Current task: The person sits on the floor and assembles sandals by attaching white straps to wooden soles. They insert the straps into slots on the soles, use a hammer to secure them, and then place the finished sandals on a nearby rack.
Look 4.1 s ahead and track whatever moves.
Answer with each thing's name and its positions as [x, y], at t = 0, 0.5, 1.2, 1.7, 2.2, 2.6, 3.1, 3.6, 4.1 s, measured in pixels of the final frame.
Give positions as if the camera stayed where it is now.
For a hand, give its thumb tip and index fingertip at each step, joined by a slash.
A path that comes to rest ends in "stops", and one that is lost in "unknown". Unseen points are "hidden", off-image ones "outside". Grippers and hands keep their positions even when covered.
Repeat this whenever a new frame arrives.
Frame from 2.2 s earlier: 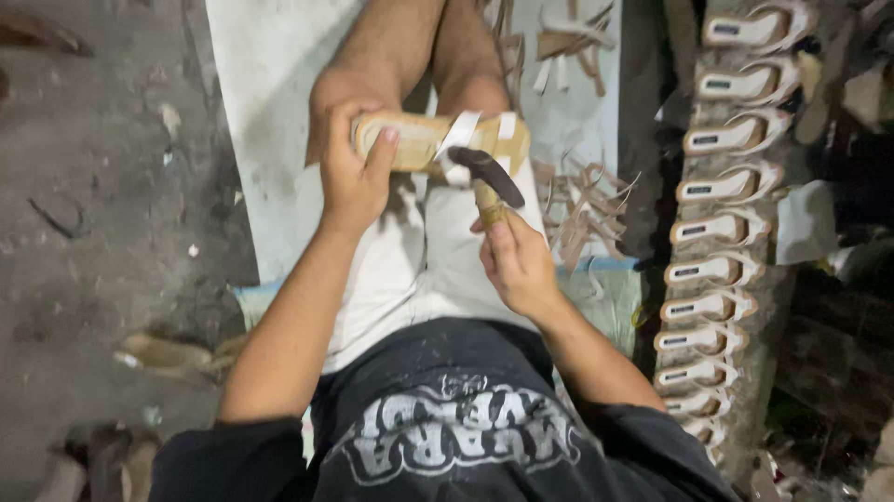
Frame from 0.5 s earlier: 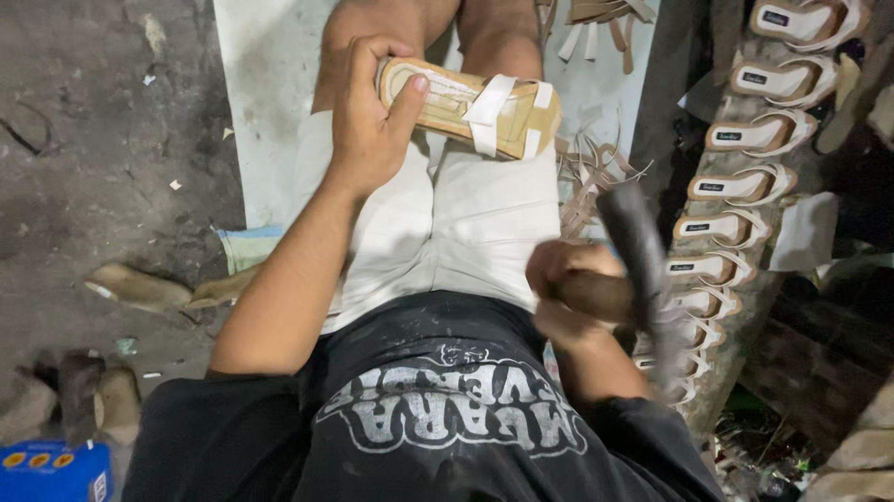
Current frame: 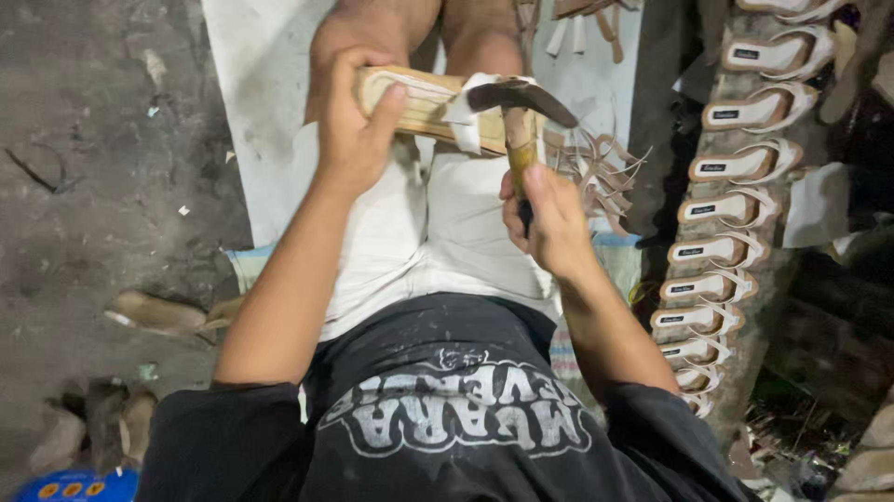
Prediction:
hammer with wooden handle: [520, 142] [620, 240] [621, 232] [713, 160] [845, 187] [580, 204] [524, 254] stops
sandal with crossed white straps: [444, 110] [469, 103] [462, 103] [465, 97] [462, 98] [456, 82] [461, 84] [390, 176] [372, 195]
wooden shoe last: hidden hidden hidden hidden hidden hidden [488, 100] [446, 169] [440, 186]
left hand: [399, 82]/[385, 55] [424, 66]/[403, 53] [415, 66]/[394, 54] [419, 65]/[396, 50] [415, 70]/[392, 54] [395, 46]/[374, 35] [467, 134]/[491, 113] [237, 150]/[340, 64] [192, 167]/[337, 96]
right hand: [534, 185]/[508, 197] [644, 187]/[573, 185] [639, 196]/[569, 215] [724, 173]/[660, 204] [822, 209]/[745, 191] [602, 197]/[554, 231] [537, 267]/[614, 192] [489, 261]/[495, 200] [485, 274]/[487, 222]

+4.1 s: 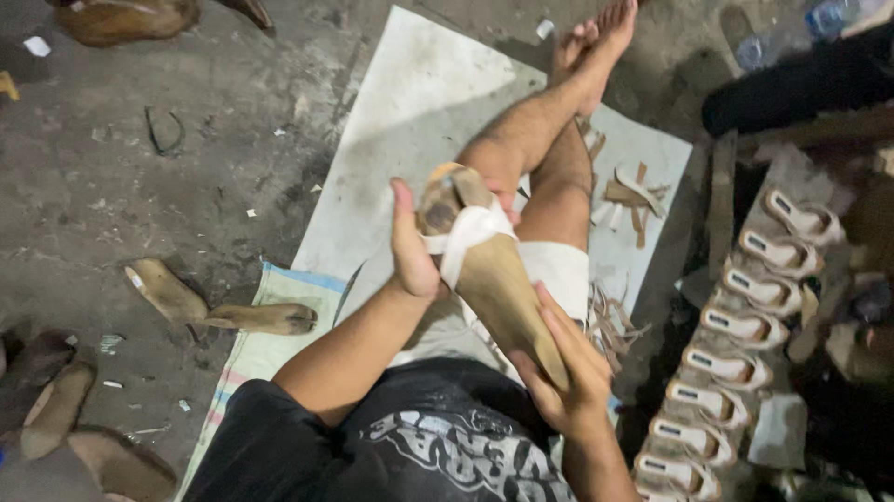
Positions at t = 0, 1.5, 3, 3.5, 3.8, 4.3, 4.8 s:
hammer with wooden handle: [533, 363] [533, 363] [533, 363] [535, 314] [523, 313] [550, 358] [561, 380]
sandal with crossed white straps: [475, 251] [530, 220] hidden hidden hidden hidden hidden
wooden shoe last: [494, 279] [479, 332] stops
left hand: [378, 177]/[492, 182] [447, 124]/[576, 155] [539, 296]/[528, 295] [528, 280]/[515, 276] [521, 286]/[497, 281] [518, 312]/[495, 305] [517, 321]/[510, 300]
right hand: [516, 352]/[544, 306] [565, 305]/[526, 304] unknown

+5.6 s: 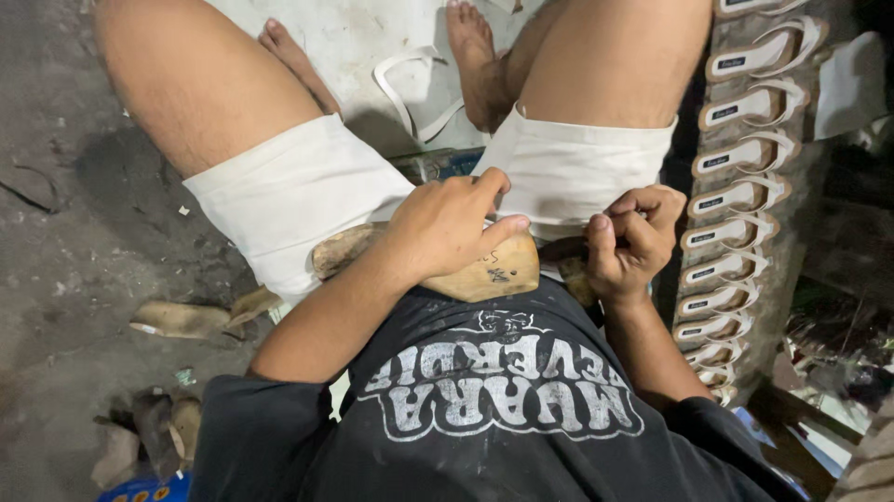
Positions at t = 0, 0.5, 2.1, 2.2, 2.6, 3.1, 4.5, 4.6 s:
wooden shoe last: [454, 265] [448, 265] [458, 271] [458, 271] [377, 266] [366, 221] [454, 256] [454, 254]
tan sole with white insole: hidden hidden hidden outside [115, 153] outside [406, 146] [405, 144]
left hand: [525, 224]/[498, 194] [518, 226]/[500, 191] [450, 199]/[435, 183] [441, 181]/[427, 151] [44, 132]/[76, 63] outside [361, 196]/[472, 173] [363, 197]/[469, 173]

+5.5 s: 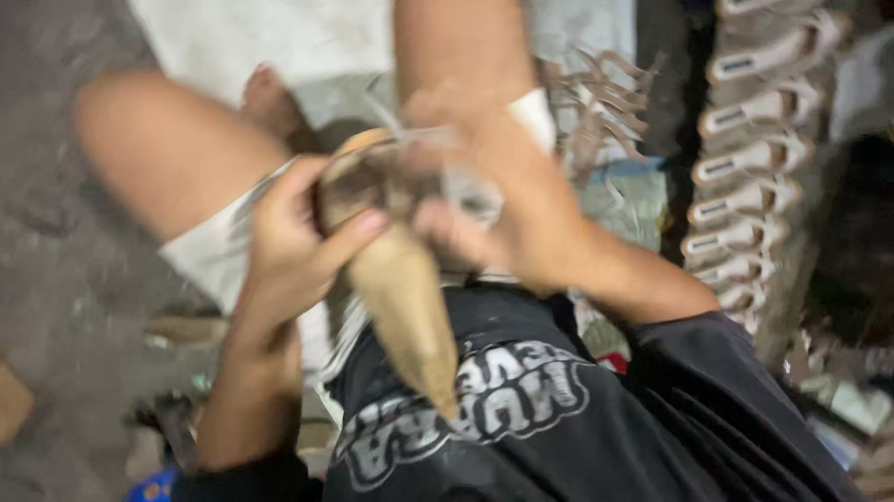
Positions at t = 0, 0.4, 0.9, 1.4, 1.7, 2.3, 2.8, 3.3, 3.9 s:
wooden shoe last: [391, 272] [371, 252] [362, 252] [369, 244] [373, 247] [393, 269] [395, 267] [425, 267] [421, 277]
tan sole with white insole: [360, 144] [355, 123] [336, 125] [350, 110] [345, 116] [351, 140] [351, 142] [382, 155] [373, 158]
white strap: hidden hidden hidden [598, 84] [654, 60] [515, 72] [511, 90] [459, 300] [394, 251]
left hand: [384, 214]/[360, 170] [362, 183]/[346, 152] [345, 182]/[330, 158] [354, 178]/[338, 152] [358, 179]/[338, 146] [369, 224]/[337, 179] [381, 222]/[344, 174] [406, 230]/[384, 177] [398, 274]/[380, 176]
right hand: [430, 239]/[422, 197] [672, 301]/[642, 341] [575, 106]/[579, 83] [572, 81]/[582, 73] [668, 22]/[651, 23] [498, 126]/[551, 114] [520, 133]/[562, 72] [500, 234]/[496, 221] [429, 244]/[426, 221]

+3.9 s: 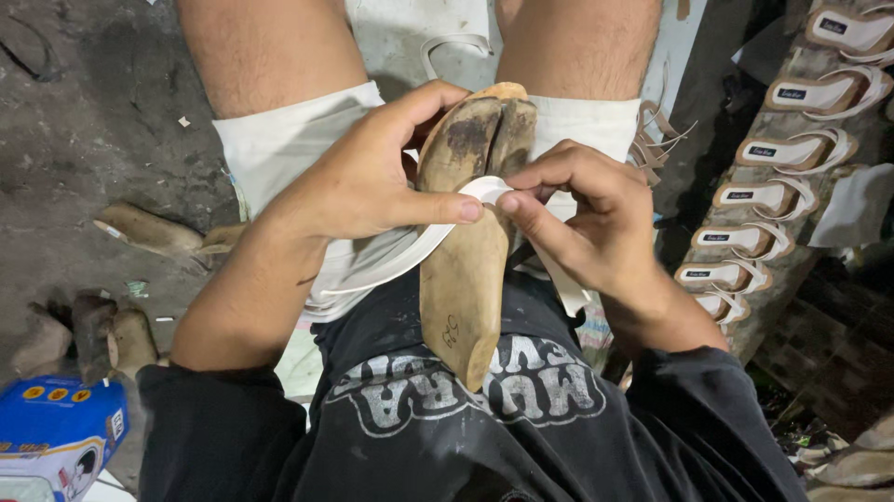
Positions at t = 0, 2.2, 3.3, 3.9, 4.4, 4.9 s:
wooden shoe last: [468, 240] [456, 183] [473, 251] [491, 242] stops
tan sole with white insole: [499, 92] [447, 78] [505, 102] [520, 85] [527, 89] [513, 99]
white strap: [475, 195] [452, 147] [489, 205] [501, 194] [503, 199] [507, 183]
white strap: hidden hidden [486, 240] [531, 215] [548, 218] [542, 220]
left hand: [478, 216]/[489, 116] [455, 143]/[445, 103] [502, 210]/[499, 112] [440, 251]/[500, 90] [458, 220]/[496, 103] [471, 209]/[492, 109]
right hand: [511, 201]/[516, 176] outside [516, 214]/[551, 206] [533, 207]/[513, 168] [528, 239]/[523, 176] [538, 215]/[538, 165]

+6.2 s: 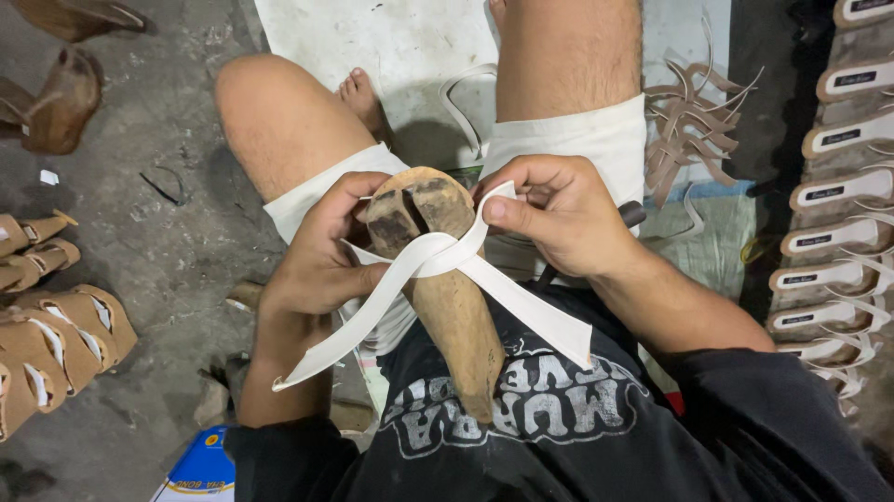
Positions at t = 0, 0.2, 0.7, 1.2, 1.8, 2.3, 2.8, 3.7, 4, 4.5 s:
wooden shoe last: [444, 293] [443, 295] [449, 298] [458, 309] [476, 339] [469, 339] [441, 362] [462, 311] [500, 303] [536, 292]
tan sole with white insole: [413, 176] [411, 176] [419, 180] [453, 193] [476, 234] [470, 233] [434, 266] [425, 223] [453, 257] [502, 261]
white strap: [422, 248] [421, 247] [424, 253] [461, 267] [503, 288] [487, 287] [449, 323] [459, 270] [483, 257] [512, 257]
white strap: [468, 265] [467, 264] [471, 269] [490, 281] [487, 278] [473, 273] [467, 288] [492, 267] [509, 221] [553, 202]
left hand: [402, 278]/[399, 194] [408, 278]/[400, 189] [418, 281]/[412, 197] [439, 289]/[434, 195] [437, 257]/[436, 253] [434, 245]/[434, 245] [462, 249]/[516, 221] [434, 321]/[425, 312] [433, 292]/[438, 295] [448, 279]/[475, 273]
right hand: [493, 208]/[486, 200] [488, 211]/[482, 204] [494, 213]/[497, 188] [506, 258]/[477, 210] [511, 204]/[509, 205] [493, 211]/[494, 212] [436, 254]/[450, 244] [445, 211]/[449, 206] [524, 153]/[517, 162] [605, 124]/[565, 152]

